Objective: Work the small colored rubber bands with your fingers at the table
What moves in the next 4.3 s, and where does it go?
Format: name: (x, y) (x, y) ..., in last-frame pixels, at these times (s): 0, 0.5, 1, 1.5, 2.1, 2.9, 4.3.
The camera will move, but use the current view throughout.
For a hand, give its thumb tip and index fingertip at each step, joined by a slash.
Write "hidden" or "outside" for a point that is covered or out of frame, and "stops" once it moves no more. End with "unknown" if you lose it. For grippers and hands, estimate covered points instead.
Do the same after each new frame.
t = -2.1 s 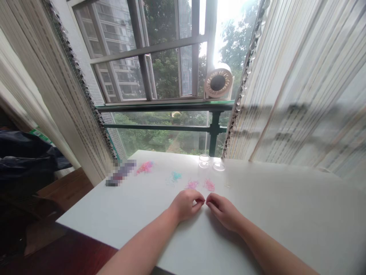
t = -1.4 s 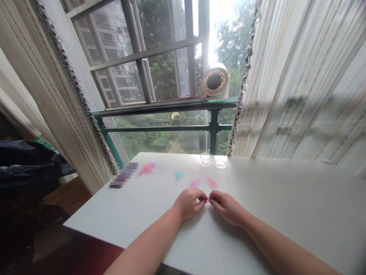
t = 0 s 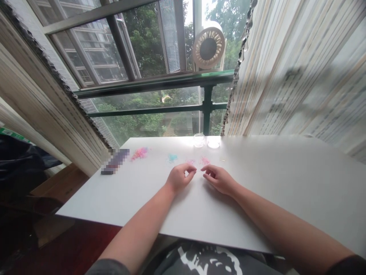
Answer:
small pale rubber band: (200, 170) (200, 172) (203, 176) (203, 176) (203, 179) stops
left hand: (194, 172)/(197, 171) (195, 173)/(197, 172) (185, 170)/(187, 170) (145, 160)/(148, 158) (146, 165)/(142, 163) (147, 166)/(147, 165) (202, 181)/(202, 184)
right hand: (205, 176)/(202, 173) (205, 175)/(204, 177) (205, 178)/(205, 179) (206, 178)/(205, 180) (205, 181)/(206, 183) (205, 181)/(206, 184) (206, 183)/(208, 186)

